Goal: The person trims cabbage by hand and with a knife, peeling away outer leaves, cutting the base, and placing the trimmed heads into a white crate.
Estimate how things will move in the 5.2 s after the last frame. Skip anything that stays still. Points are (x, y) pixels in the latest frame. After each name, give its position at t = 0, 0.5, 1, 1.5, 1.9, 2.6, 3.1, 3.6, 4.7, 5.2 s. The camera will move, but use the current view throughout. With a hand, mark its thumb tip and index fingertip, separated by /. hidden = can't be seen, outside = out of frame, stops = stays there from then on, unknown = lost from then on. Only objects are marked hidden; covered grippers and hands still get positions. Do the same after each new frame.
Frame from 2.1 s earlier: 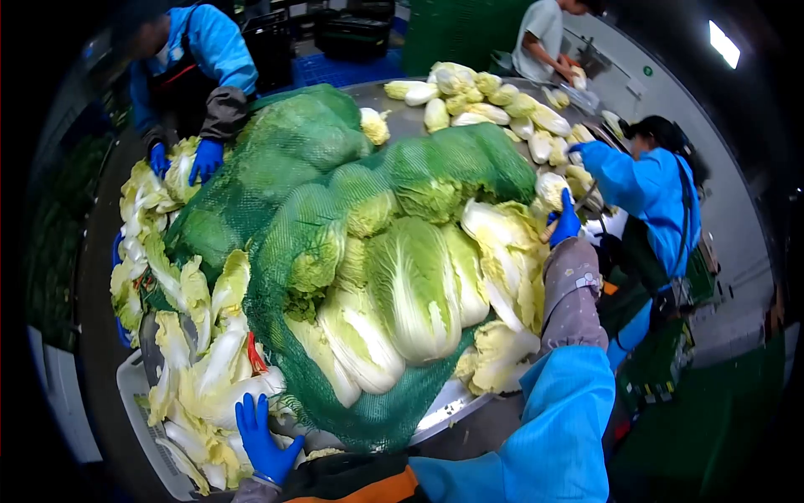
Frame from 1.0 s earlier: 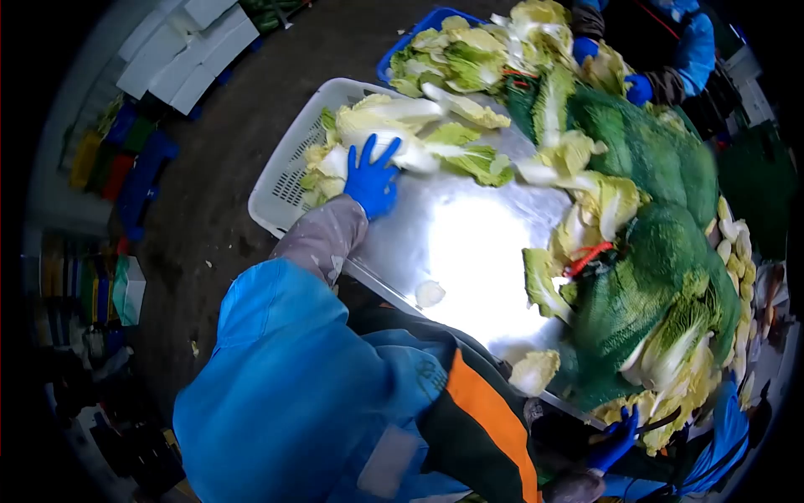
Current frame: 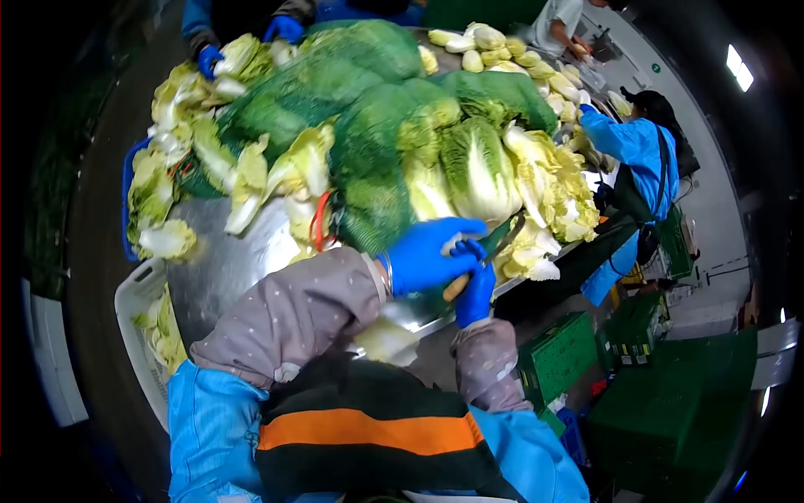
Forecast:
curved knife with wooden handle: (490, 255) (515, 181) (540, 212) (394, 214) (314, 220) (298, 303) (282, 295) (297, 296) (346, 294) (251, 275)
large green napa cabbage: (480, 172) (479, 172) (448, 209) (207, 330) (227, 343) (238, 320) (243, 319) (244, 327) (164, 283) (228, 324)
left hand: (480, 262)/(487, 233) (482, 167)/(437, 153) (461, 276)/(418, 194) (210, 366)/(160, 322) (239, 367)/(206, 323) (233, 343)/(220, 306) (240, 344)/(220, 305) (232, 340)/(212, 305) (152, 266)/(149, 230) (230, 329)/(214, 284)
right hand: (470, 255)/(470, 244) (500, 187)/(504, 187) (492, 243)/(495, 207) (232, 318)/(224, 295) (308, 229)/(319, 224) (302, 331)/(298, 311) (292, 317)/(294, 309) (305, 324)/(311, 323) (343, 305)/(345, 306) (240, 311)/(246, 282)

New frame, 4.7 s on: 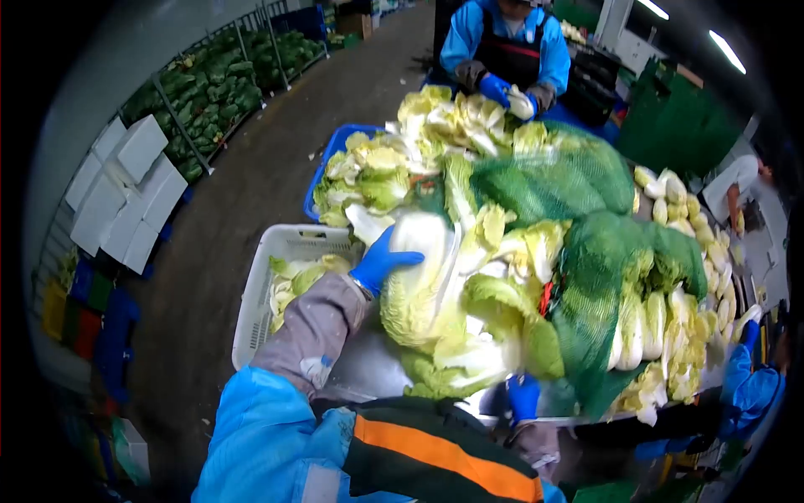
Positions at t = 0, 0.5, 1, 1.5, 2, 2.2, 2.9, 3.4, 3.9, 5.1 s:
curved knife with wooden handle: (520, 367) (501, 319) (523, 328) (486, 321) (491, 334) (518, 334) (466, 302) (543, 285) (503, 317) (479, 352)
large green napa cabbage: (417, 277) (461, 345) (461, 348) (453, 349) (394, 319) (385, 269) (416, 283) (415, 302) (446, 324) (454, 326)
left hand: (422, 257)/(418, 223) (466, 349)/(465, 307) (457, 330)/(459, 320) (451, 340)/(461, 318) (377, 318)/(382, 276) (325, 276)/(331, 251) (398, 326)/(363, 273) (355, 313)/(390, 312) (410, 369)/(416, 320) (409, 359)/(410, 325)
right hand: (514, 375)/(513, 376) (476, 340)/(487, 321) (482, 350)/(505, 325) (464, 352)/(478, 320) (483, 350)/(498, 334) (496, 336)/(516, 318) (440, 309)/(442, 300) (517, 287)/(542, 275) (470, 335)/(477, 311) (480, 330)/(480, 318)

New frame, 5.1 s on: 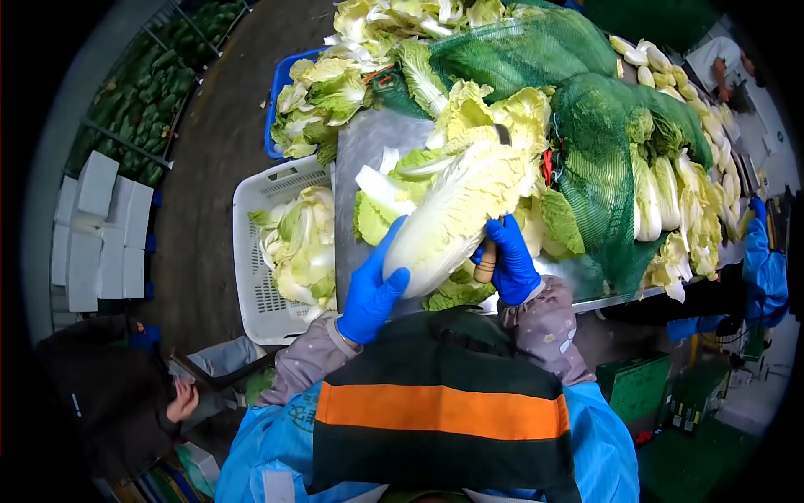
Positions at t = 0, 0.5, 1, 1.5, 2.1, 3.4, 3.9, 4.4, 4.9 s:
curved knife with wooden handle: (490, 241) (482, 257) (475, 273) (648, 231) (708, 192) (562, 292) (523, 314) (555, 333) (589, 320)
large green napa cabbage: (452, 216) (460, 236) (431, 237) (658, 177) (718, 167) hidden hidden hidden hidden
bunch of loose cabbage leaves: (421, 189) (421, 189) (421, 189) (421, 189) (421, 189) (417, 204) (361, 195) (334, 175) (322, 212)
left hand: (408, 270)/(401, 229) (354, 244)/(402, 243) (371, 231)/(417, 228) (412, 219)/(421, 221) (642, 250)/(652, 219) (406, 263)/(424, 254) (333, 215)/(322, 188) (410, 180)/(416, 162) (581, 176)/(603, 157)
right hand: (485, 214)/(480, 201) (497, 213)/(460, 204) (455, 278)/(451, 252) (666, 202)/(658, 192) (720, 173)/(717, 178) (538, 299)/(550, 279) (499, 317)/(507, 303) (527, 342)/(533, 330) (565, 326)/(558, 313)

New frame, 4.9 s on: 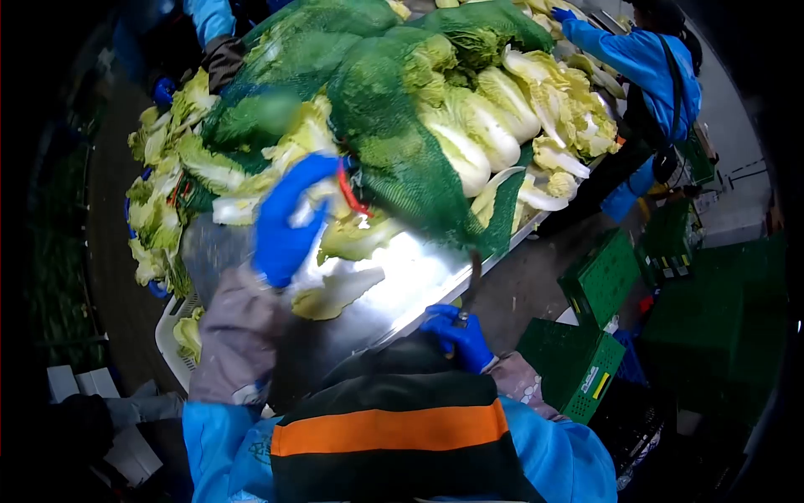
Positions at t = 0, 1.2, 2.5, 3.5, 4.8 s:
curved knife with wooden handle: (467, 299) (514, 184) (307, 245) (345, 303) (353, 282)
pale napa cabbage: (455, 151) (452, 155) (279, 334) (303, 322) (228, 303)
left hand: (326, 200)/(333, 164) (448, 118)/(421, 109) (260, 353)/(252, 323) (312, 356)/(276, 321) (228, 295)/(224, 284)
right hand: (441, 323)/(432, 310) (496, 189)/(487, 175) (293, 288)/(288, 272) (356, 313)/(353, 304) (362, 298)/(363, 295)

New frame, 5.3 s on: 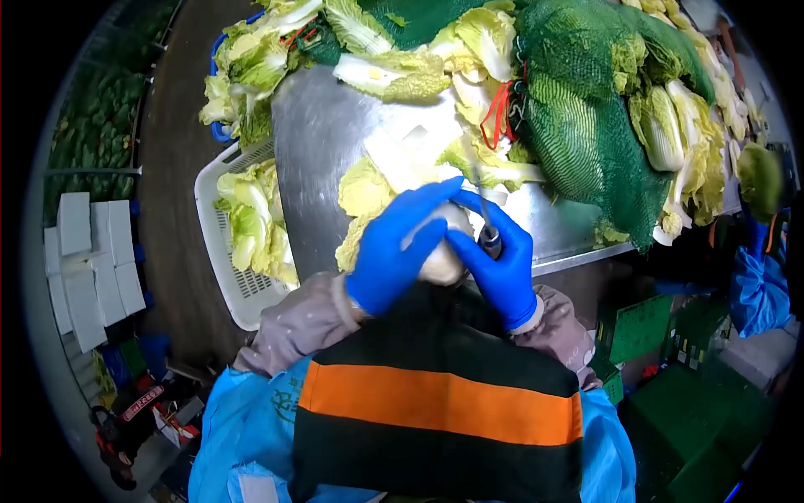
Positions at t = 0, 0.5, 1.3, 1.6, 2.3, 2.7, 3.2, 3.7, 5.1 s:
curved knife with wooden handle: (485, 211) (501, 180) (477, 207) (504, 209) (578, 177) (585, 198) (555, 188) (556, 201) (516, 284)
pale napa cabbage: (437, 245) (458, 248) (446, 210) (414, 207) (534, 194) (528, 170) (494, 187) (518, 176) (515, 204)
left hand: (438, 232)/(445, 186) (467, 298)/(474, 212) (463, 251)/(450, 167) (429, 229)/(409, 153) (519, 296)/(522, 141) (527, 279)/(464, 137) (405, 131)/(402, 112) (491, 229)/(455, 148) (471, 186)/(474, 158)
right hand: (451, 235)/(464, 194) (472, 192)/(499, 172) (457, 241)/(475, 175) (491, 219)/(500, 196) (566, 211)/(528, 179) (530, 227)/(559, 165) (530, 236)/(513, 187) (528, 227)/(528, 179) (534, 228)/(508, 202)

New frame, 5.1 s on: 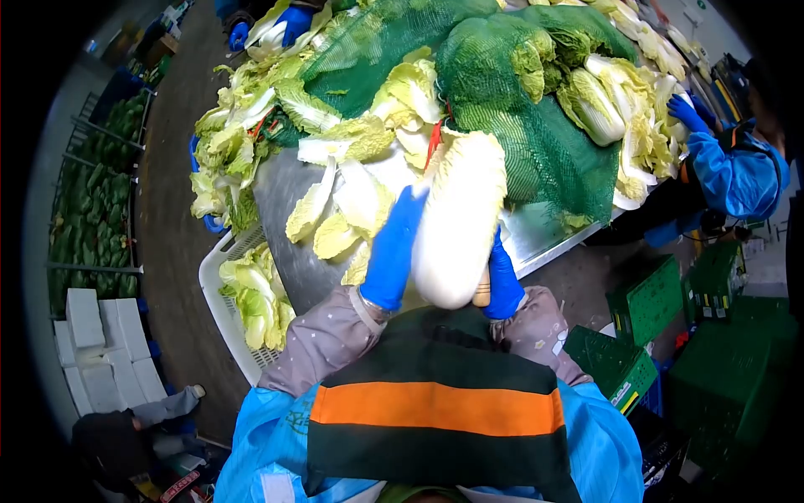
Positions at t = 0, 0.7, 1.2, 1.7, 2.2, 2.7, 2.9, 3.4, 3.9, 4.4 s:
curved knife with wooden handle: (482, 287) (476, 278) (477, 227) (486, 228) (484, 269) (479, 281) (481, 268) (483, 297) (492, 299) (493, 273)
pale napa cabbage: (457, 220) (453, 216) (428, 228) (433, 232) (448, 213) (466, 213) (465, 211) (451, 231) (474, 233) (474, 219)
left hand: (413, 215)/(414, 194) (428, 235)/(419, 212) (436, 213)/(401, 145) (340, 177)/(337, 183) (378, 198)/(365, 176) (475, 271)/(418, 198) (468, 264)/(421, 199) (327, 136)/(322, 137) (454, 233)/(456, 209) (486, 283)/(423, 193)
right hand: (480, 234)/(455, 221) (460, 256)/(457, 220) (430, 275)/(459, 216) (442, 272)/(464, 218) (472, 232)/(473, 211) (482, 235)/(466, 215) (478, 241)/(468, 225) (479, 251)/(459, 240) (505, 243)/(477, 230) (487, 244)/(479, 222)

